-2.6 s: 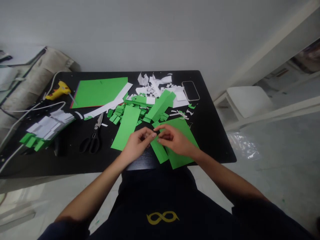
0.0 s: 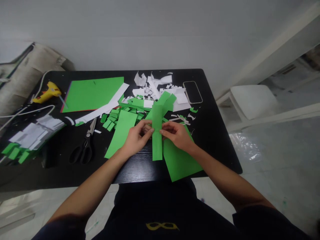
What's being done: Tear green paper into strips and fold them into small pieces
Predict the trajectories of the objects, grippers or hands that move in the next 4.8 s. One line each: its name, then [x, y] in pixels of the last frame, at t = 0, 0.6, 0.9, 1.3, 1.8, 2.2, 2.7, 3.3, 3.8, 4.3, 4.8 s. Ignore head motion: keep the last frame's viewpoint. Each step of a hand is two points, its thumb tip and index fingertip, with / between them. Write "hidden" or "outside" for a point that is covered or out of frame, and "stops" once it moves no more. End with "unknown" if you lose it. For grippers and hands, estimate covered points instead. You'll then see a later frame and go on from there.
long green paper strip: [157, 133] [157, 132] [158, 142] [158, 142] [157, 139] stops
left hand: [155, 130]/[152, 125] [155, 132]/[154, 127] [153, 132]/[155, 132] [153, 132]/[155, 129] stops

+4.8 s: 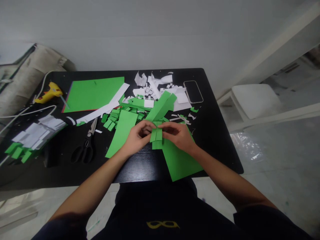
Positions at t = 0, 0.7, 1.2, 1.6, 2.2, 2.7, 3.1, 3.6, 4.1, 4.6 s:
small folded green paper piece: hidden hidden hidden hidden hidden hidden [105, 122] [156, 132] [157, 129] [157, 129]
left hand: [159, 135]/[155, 129] [158, 132]/[154, 131] [158, 131]/[152, 127] [159, 131]/[154, 128] [145, 132]/[144, 124] [111, 126]/[106, 125] [108, 127]/[102, 126] [156, 130]/[155, 129] [156, 131]/[157, 126] [156, 131]/[155, 128]
right hand: [158, 134]/[158, 128] [162, 130]/[160, 125] [158, 135]/[159, 127] [157, 135]/[159, 128] [163, 129]/[159, 129] [158, 136]/[156, 129] [158, 136]/[157, 129] [159, 133]/[157, 127] stops

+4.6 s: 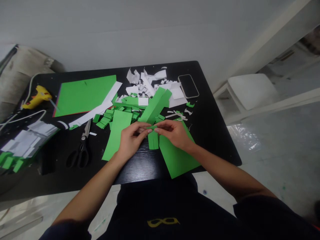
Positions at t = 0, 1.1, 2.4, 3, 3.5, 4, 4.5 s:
left hand: [152, 130]/[150, 126] [152, 129]/[149, 127] [154, 130]/[150, 127] [155, 130]/[151, 127] [152, 134]/[154, 133] stops

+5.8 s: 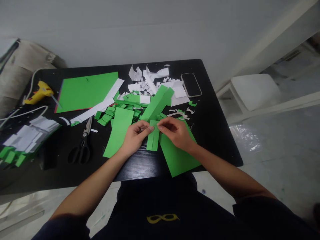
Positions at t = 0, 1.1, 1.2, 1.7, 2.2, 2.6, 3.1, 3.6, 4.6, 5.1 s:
left hand: [157, 128]/[150, 132] [154, 126]/[149, 131] [154, 126]/[149, 132] [153, 126]/[148, 132] [154, 127]/[148, 132] [154, 128]/[147, 132] [149, 126]/[149, 124] [154, 132]/[151, 130] [148, 126]/[151, 120] [151, 127]/[151, 124]
right hand: [157, 127]/[158, 127] [158, 133]/[155, 127] [159, 133]/[155, 127] [158, 133]/[155, 128] [157, 133]/[155, 131] [155, 134]/[155, 131] [155, 132]/[158, 129] [154, 134]/[158, 129] [159, 132]/[156, 133] [159, 133]/[154, 132]

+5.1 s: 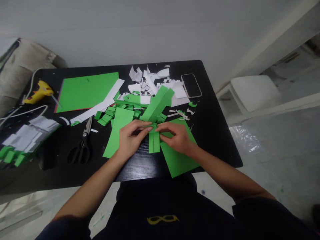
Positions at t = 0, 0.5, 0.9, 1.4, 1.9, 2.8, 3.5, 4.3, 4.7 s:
left hand: [152, 128]/[152, 125] [153, 128]/[151, 125] [153, 128]/[151, 125] [153, 128]/[152, 125] [153, 128]/[153, 124] [152, 127]/[150, 125] [153, 126]/[150, 127] [154, 127]/[145, 138] [153, 127]/[146, 137]
right hand: [159, 133]/[154, 133] [158, 135]/[154, 132] [157, 135]/[153, 132] [158, 133]/[155, 132] [155, 132]/[159, 130] [156, 132]/[156, 125] [156, 131]/[156, 125] [158, 132]/[154, 130] [155, 136]/[154, 131]

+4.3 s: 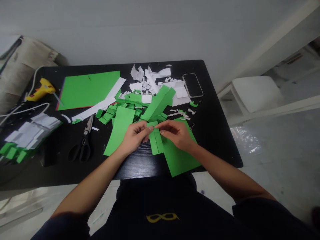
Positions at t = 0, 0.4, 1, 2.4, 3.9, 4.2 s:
long green paper strip: [157, 141] [157, 140] [157, 140] [158, 138] [157, 131] [158, 132]
small folded green paper piece: [153, 124] [152, 124] [154, 126] hidden [147, 122] [144, 120]
left hand: [155, 126]/[146, 137] [155, 126]/[147, 135] [156, 128]/[148, 136] [155, 129]/[155, 125] [147, 117]/[144, 119] [143, 116]/[140, 116]
right hand: [159, 131]/[155, 129] [156, 135]/[155, 130] [154, 135]/[155, 133] [155, 131]/[157, 127] [157, 130]/[160, 129] [158, 126]/[160, 123]

